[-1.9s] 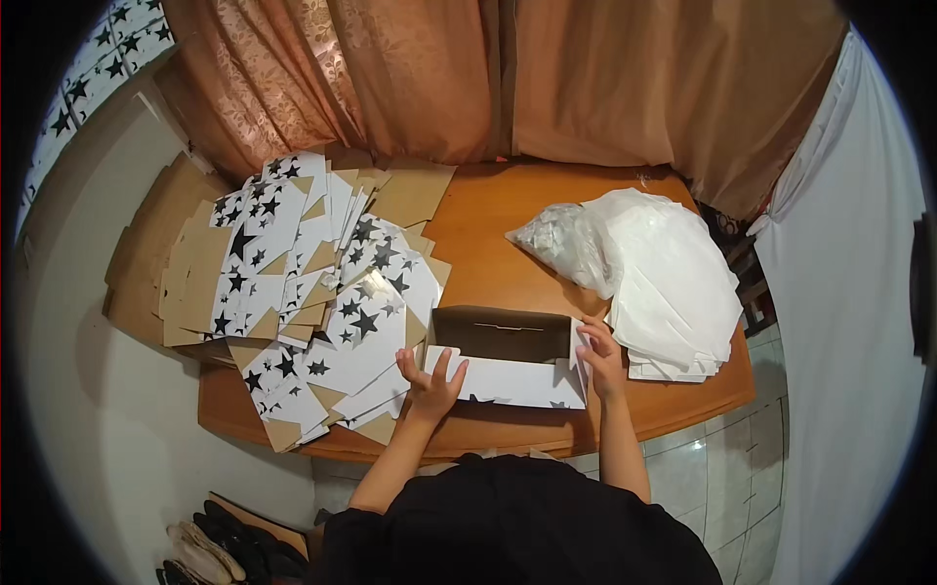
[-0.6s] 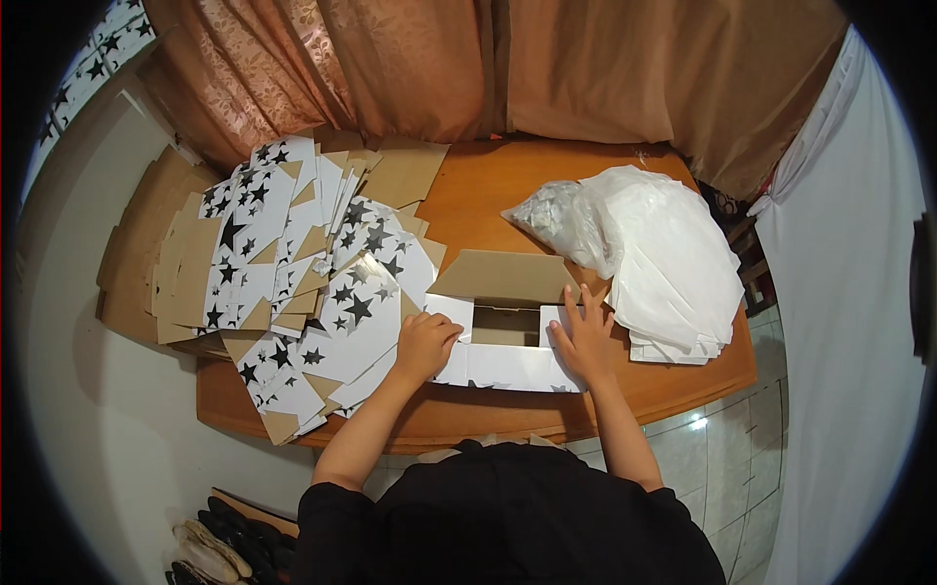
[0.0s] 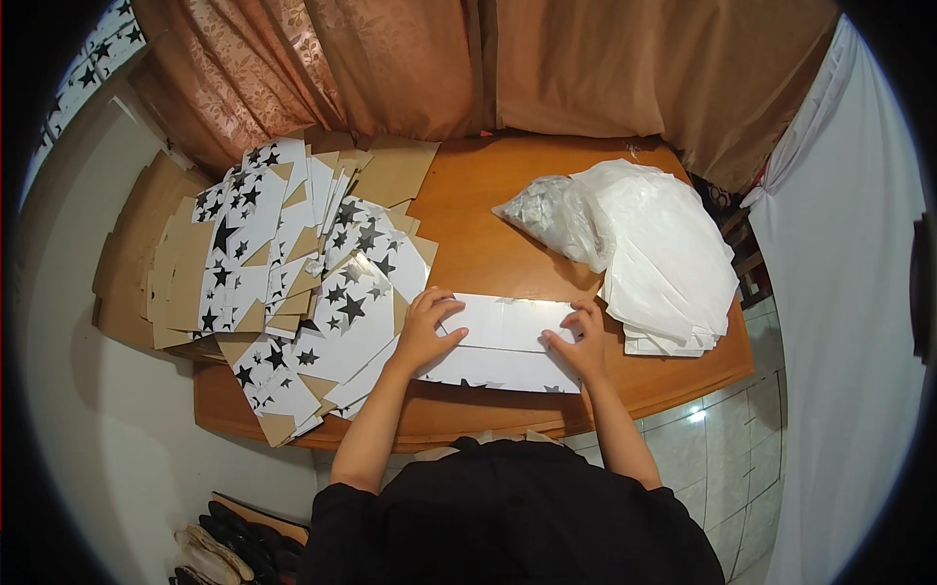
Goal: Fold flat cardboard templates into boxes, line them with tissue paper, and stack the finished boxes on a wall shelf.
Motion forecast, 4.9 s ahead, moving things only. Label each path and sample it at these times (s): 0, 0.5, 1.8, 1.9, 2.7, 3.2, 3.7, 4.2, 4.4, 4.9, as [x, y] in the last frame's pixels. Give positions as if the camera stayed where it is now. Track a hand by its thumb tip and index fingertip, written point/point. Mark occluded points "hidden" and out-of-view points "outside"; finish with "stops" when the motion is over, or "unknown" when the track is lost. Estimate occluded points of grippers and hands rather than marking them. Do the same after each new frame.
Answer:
star-patterned cardboard box: [501, 342] [498, 344] [491, 328] [490, 329] [488, 333] [492, 314] stops
white tissue paper sheet: [665, 252] [665, 252] [665, 252] [665, 252] [665, 252] [665, 252] [662, 251] [668, 252] [665, 254] [621, 302]
left hand: [459, 328]/[461, 307] [433, 310]/[410, 283] [421, 378]/[414, 344] [421, 378]/[417, 345] [483, 391]/[487, 356] [496, 346]/[492, 333] [536, 306]/[541, 297] [539, 302]/[546, 293] [540, 296]/[545, 286] [508, 308]/[505, 283]
right hand: [552, 331]/[564, 317] [568, 314]/[587, 297] [571, 362]/[568, 331] [569, 364]/[566, 333] unknown

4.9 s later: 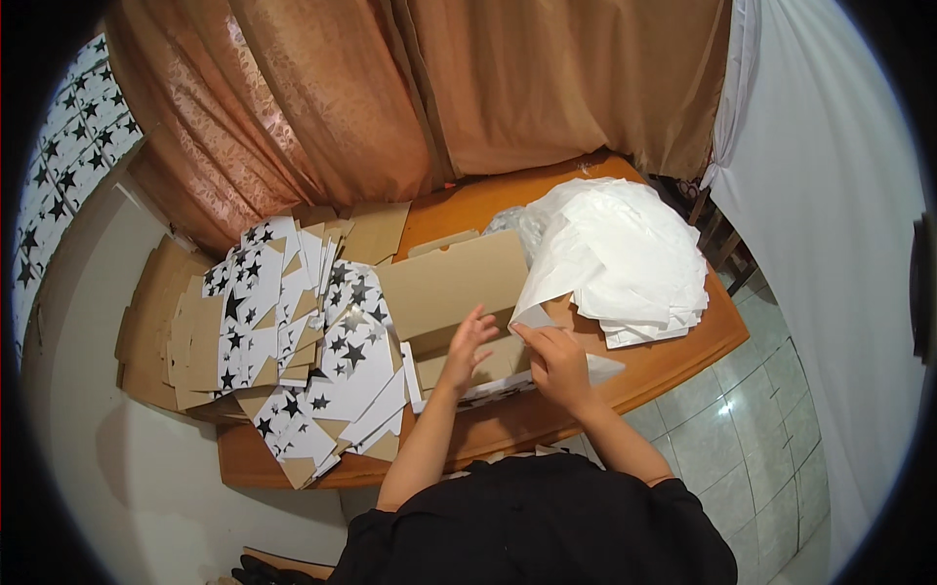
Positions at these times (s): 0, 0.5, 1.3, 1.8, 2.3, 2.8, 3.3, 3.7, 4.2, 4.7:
white tissue paper sheet: [559, 287] [501, 338] [475, 350] [491, 373] [487, 364] [486, 362] [480, 357] [479, 354] [484, 362] [486, 358]
small silica gel packet: hidden hidden hidden hidden hidden hidden hidden hidden [559, 261] [522, 272]
left hand: [481, 324]/[480, 308] [459, 347]/[461, 344] [493, 356]/[508, 333] [504, 381]/[521, 366] [479, 390]/[497, 372] [471, 377]/[478, 372] [470, 398]/[472, 395] [465, 378]/[463, 377] [456, 364]/[451, 357] [460, 342]/[457, 323]
right hand: [536, 347]/[521, 328] [577, 332]/[576, 318] [533, 344]/[526, 336] [529, 390]/[523, 373] [531, 381]/[527, 378] [570, 279]/[564, 276] [561, 285]/[562, 278] [561, 287]/[560, 267] [560, 264]/[567, 263] [529, 268]/[530, 264]

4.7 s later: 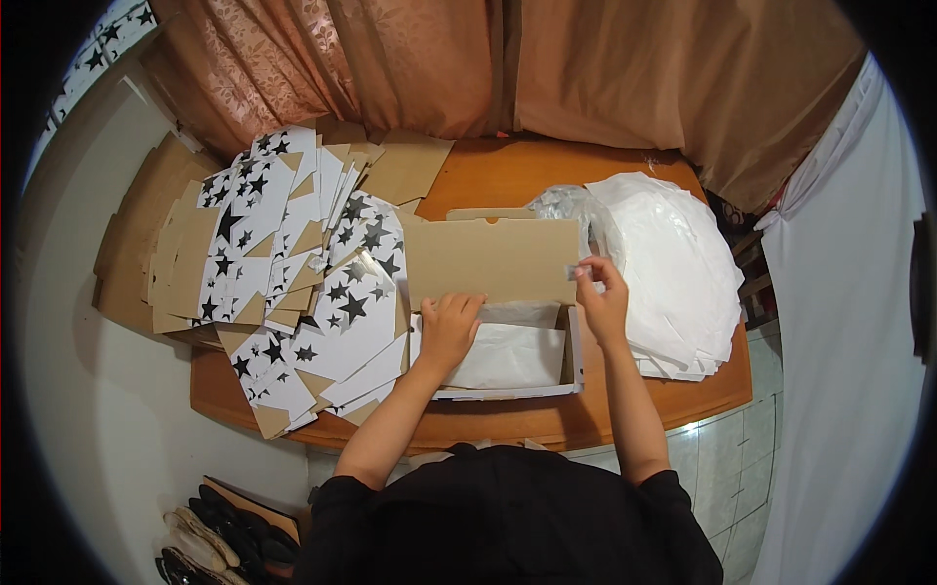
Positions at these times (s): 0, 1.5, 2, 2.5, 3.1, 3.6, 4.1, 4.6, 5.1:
star-patterned cardboard box: [495, 328] [495, 328] [495, 328] [493, 333] [498, 354] stops
small silica gel packet: [574, 272] hidden [500, 349] [500, 349] hidden hidden hidden hidden hidden
left hand: [478, 322]/[482, 302] [482, 344]/[488, 339] [473, 377]/[481, 364] [461, 397]/[461, 389] [488, 412]/[488, 409] [475, 394]/[469, 382] stops
right hand: [582, 269]/[584, 263] [527, 365]/[509, 350] [520, 312]/[522, 291] [581, 266]/[592, 250] [545, 373]/[585, 341] [541, 391]/[553, 379] [543, 394]/[551, 384] [543, 393]/[542, 380] [509, 403]/[502, 394]

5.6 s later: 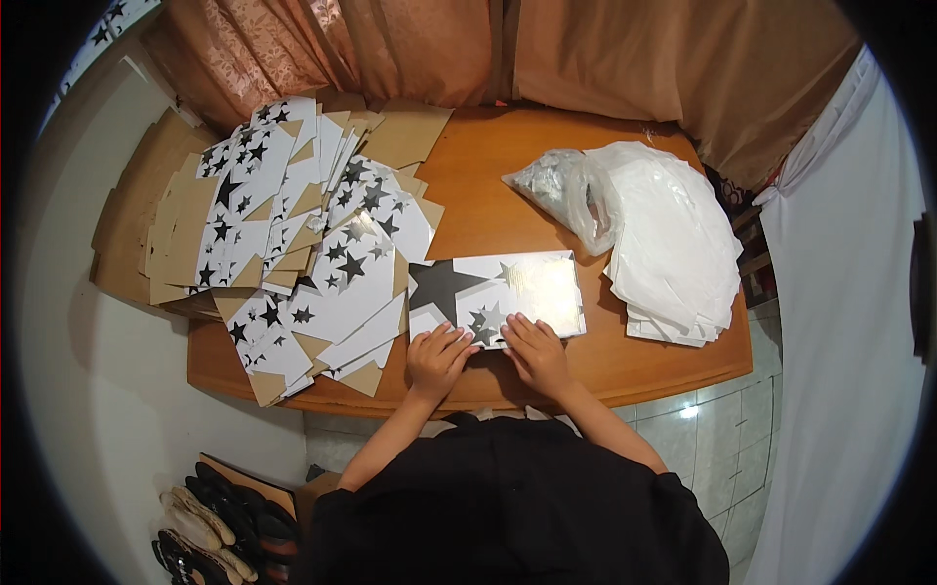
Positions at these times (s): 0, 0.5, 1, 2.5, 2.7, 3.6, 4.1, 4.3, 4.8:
left hand: [473, 350]/[468, 339] [475, 350]/[468, 333] [413, 331]/[386, 307] unknown
right hand: [510, 349]/[507, 327] [515, 351]/[514, 328] [547, 344]/[586, 292] unknown

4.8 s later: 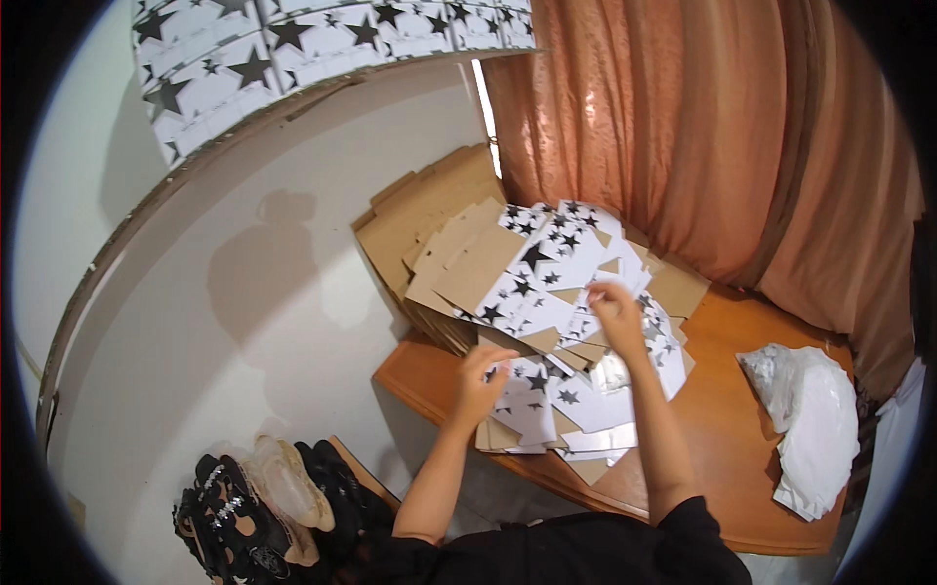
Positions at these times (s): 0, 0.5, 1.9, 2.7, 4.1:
star-patterned cardboard box: [524, 273] [528, 274] [734, 430] [706, 451] [686, 470]
left hand: [508, 369]/[513, 356] [533, 354]/[540, 341] [684, 392]/[688, 402] [667, 364]/[678, 364] [636, 404]/[638, 410]
right hand: [590, 301]/[590, 288] [605, 386]/[603, 373] [809, 437]/[799, 424] [778, 437]/[760, 428] [768, 481]/[774, 455]

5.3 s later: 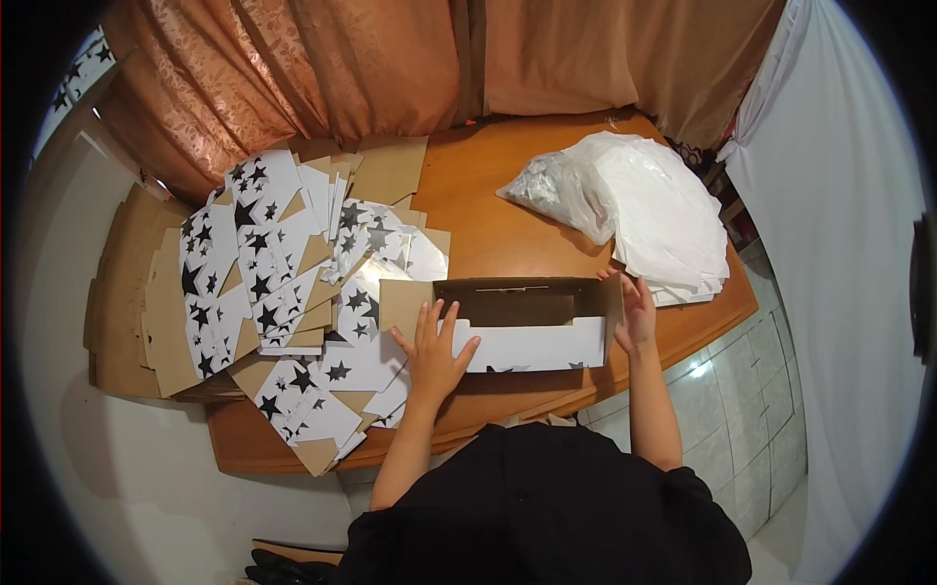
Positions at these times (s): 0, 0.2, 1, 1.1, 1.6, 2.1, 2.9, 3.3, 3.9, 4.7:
star-patterned cardboard box: [515, 326] [513, 325] [506, 320] [507, 320] [506, 318] [512, 313] [509, 321] [516, 324] [509, 303] [505, 317]
left hand: [478, 341]/[456, 307] [476, 337]/[456, 304] [470, 331]/[446, 292] [441, 324]/[402, 293] [409, 306]/[407, 279] [470, 329]/[473, 317] [473, 323]/[422, 291] [432, 304]/[428, 304] [386, 316]/[401, 295] [427, 354]/[439, 334]
right hand: [638, 277]/[611, 267] [617, 287]/[602, 273] [563, 305]/[580, 257] [566, 301]/[584, 264] [558, 309]/[574, 274] [564, 287]/[565, 261] [540, 319]/[559, 274] [606, 276]/[601, 277] [631, 284]/[616, 287] [584, 338]/[579, 325]

